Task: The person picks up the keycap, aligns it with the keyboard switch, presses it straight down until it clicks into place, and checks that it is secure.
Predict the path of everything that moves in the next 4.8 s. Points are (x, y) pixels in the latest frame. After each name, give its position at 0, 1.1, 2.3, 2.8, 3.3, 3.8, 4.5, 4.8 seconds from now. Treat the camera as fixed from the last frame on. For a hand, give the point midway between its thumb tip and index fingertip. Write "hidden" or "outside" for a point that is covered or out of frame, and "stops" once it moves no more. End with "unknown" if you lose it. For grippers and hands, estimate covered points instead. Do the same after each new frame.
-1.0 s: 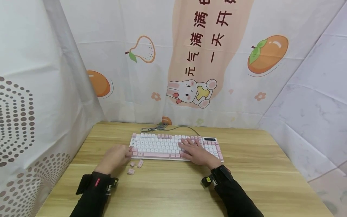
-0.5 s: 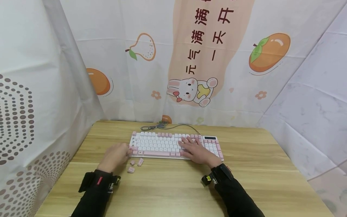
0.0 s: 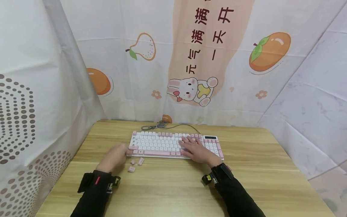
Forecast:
wide pink keycap: (131, 169) (131, 169) (132, 169) (133, 168) (133, 167) (135, 164) (138, 145) (136, 144)
left hand: (130, 158) (132, 155) (135, 173) (135, 173) (135, 172) (138, 168) (143, 148) (140, 146)

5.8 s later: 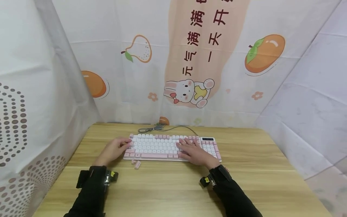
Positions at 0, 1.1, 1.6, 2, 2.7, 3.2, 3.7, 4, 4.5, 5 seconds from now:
left hand: (133, 144) (133, 144) (131, 143) (133, 147) (133, 146) (132, 148) (131, 147) (129, 149) (130, 152) (132, 153)

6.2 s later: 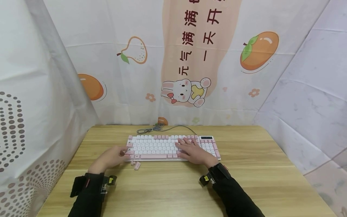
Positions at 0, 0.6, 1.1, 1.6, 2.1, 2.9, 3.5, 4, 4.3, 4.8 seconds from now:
left hand: (132, 155) (135, 157) (141, 163) (142, 168) (142, 170) (143, 170) (142, 171) (142, 171) stops

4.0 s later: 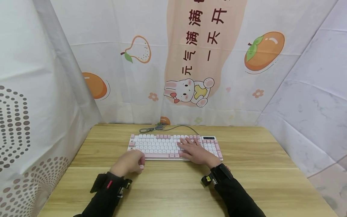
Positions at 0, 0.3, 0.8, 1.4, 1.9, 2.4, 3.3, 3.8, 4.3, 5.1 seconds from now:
long pink keycap: (142, 167) (142, 168) (143, 166) (142, 163) (140, 156) (136, 149) (132, 147) stops
left hand: (145, 170) (145, 171) (146, 171) (146, 167) (145, 159) (141, 151) (135, 148) (134, 148) stops

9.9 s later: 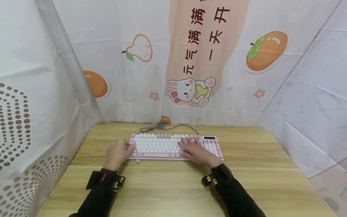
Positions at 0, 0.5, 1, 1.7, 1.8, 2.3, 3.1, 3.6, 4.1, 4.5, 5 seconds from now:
left hand: (134, 148) (134, 149) (134, 150) (135, 151) (136, 151) (141, 155) (141, 163) (142, 168) stops

